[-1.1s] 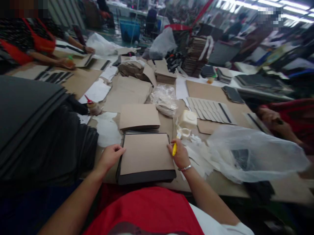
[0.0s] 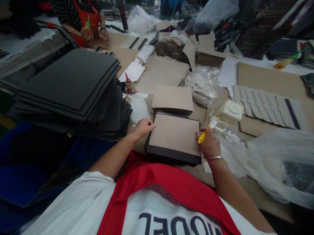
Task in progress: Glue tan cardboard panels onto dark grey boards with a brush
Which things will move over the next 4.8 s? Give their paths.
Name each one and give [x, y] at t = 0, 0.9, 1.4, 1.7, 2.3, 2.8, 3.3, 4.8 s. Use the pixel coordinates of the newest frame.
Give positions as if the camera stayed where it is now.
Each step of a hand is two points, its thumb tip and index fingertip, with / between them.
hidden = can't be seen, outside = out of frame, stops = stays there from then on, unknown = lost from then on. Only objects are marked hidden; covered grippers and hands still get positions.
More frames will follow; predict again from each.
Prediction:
yellow-handled glue brush: [203, 136] [201, 135] [205, 135] [213, 115] [215, 126] [220, 164] [217, 161] [200, 121]
white paper strip: hidden hidden hidden [212, 153] [212, 153] [212, 153] [211, 153] [177, 120]
left hand: [154, 125]/[151, 129] [157, 127]/[152, 130] [156, 125]/[153, 124] [165, 136]/[167, 134] [173, 144]/[171, 136] [188, 153]/[195, 150] [192, 155]/[198, 146] [162, 117]/[157, 121]
right hand: [197, 133]/[200, 131] [197, 134]/[198, 132] [199, 133]/[204, 131] [215, 111]/[205, 111] [210, 122]/[212, 124] [218, 164]/[216, 159] [213, 159]/[213, 154] [194, 121]/[197, 117]

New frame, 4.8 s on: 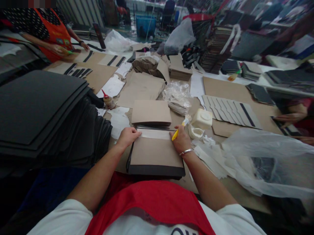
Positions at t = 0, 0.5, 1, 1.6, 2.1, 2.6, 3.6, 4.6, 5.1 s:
yellow-handled glue brush: [178, 132] [178, 132] [169, 144] [190, 159] [176, 165] [137, 133] [82, 89] [72, 65] [69, 91]
white paper strip: [155, 134] [155, 134] [155, 137] [142, 158] stops
bunch of dark grey boards: [39, 104] [39, 104] [39, 104] [50, 100] [51, 96] [55, 104] [82, 100] [77, 86] outside
left hand: [141, 132]/[137, 137] [141, 132]/[137, 137] [156, 151]/[153, 135] [31, 145]/[9, 116] outside [37, 160]/[35, 143] outside outside unknown
right hand: [172, 133]/[175, 128] [172, 133]/[175, 128] [167, 143]/[163, 139] [179, 158]/[184, 146] [161, 160]/[166, 150] unknown

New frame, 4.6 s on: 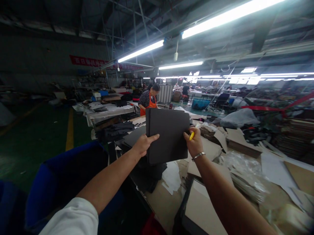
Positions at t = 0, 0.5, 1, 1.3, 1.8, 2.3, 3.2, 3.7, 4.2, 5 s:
yellow-handled glue brush: [192, 135] [180, 141] [170, 147] [174, 145] [173, 140] [173, 138] [180, 139] [174, 152] [168, 155] [165, 155]
bunch of dark grey boards: [168, 136] [145, 120] [127, 108] [124, 111] [140, 128] [151, 134] [140, 119] [144, 137] stops
bunch of dark grey boards: [135, 137] [135, 137] [149, 142] [148, 141] [160, 141] [151, 145] [139, 134] [146, 150] [149, 149] [151, 144]

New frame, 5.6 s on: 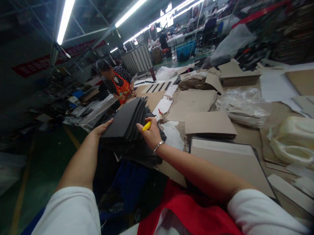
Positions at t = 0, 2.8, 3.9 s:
yellow-handled glue brush: [148, 125] [176, 112] [257, 173]
bunch of dark grey boards: [123, 121] [125, 134] [125, 134]
bunch of dark grey boards: [132, 127] [133, 142] hidden
dark grey board: hidden [119, 128] [202, 170]
right hand: [138, 125]/[145, 121] [164, 116]/[169, 111] [242, 167]/[245, 163]

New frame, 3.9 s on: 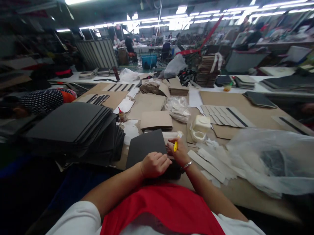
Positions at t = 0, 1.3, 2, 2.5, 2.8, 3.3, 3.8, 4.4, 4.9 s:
yellow-handled glue brush: [176, 145] [211, 136] [204, 123] [197, 113] [151, 112] [161, 105] [180, 117] [175, 107] [195, 113]
dark grey board: [146, 150] [163, 149] stops
left hand: [171, 165]/[168, 163] [157, 165]/[160, 156] [162, 154]/[160, 147] [168, 126]/[163, 123] [168, 127]/[163, 123] [165, 125]/[162, 125] [162, 127]/[161, 122] [162, 127]/[160, 124] [163, 124]/[162, 123]
right hand: [169, 143]/[171, 141] [206, 133]/[206, 136] unknown

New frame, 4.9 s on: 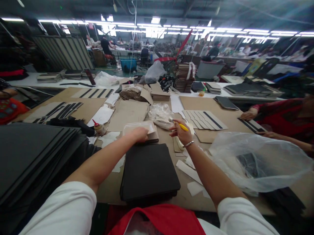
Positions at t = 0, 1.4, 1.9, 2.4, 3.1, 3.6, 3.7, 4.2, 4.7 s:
yellow-handled glue brush: [181, 125] [175, 158] [173, 158] [174, 160] [172, 160] [171, 160] [170, 162] [170, 162] [177, 158]
tan cardboard panel: [140, 131] [150, 163] [149, 164] [149, 165] [148, 163] [147, 163] [146, 165] [146, 165] [149, 163]
left hand: [147, 138]/[147, 136] [127, 170]/[126, 177] [128, 169]/[125, 177] [130, 169]/[126, 179] [128, 170]/[123, 178] [127, 170]/[122, 178] [128, 170]/[122, 178] [130, 170]/[122, 179] [148, 174]/[149, 166]
right hand: [175, 122]/[173, 121] [170, 157]/[172, 155] [168, 157]/[170, 156] [169, 158]/[170, 156] [167, 159]/[168, 156] [167, 160]/[168, 157] stops

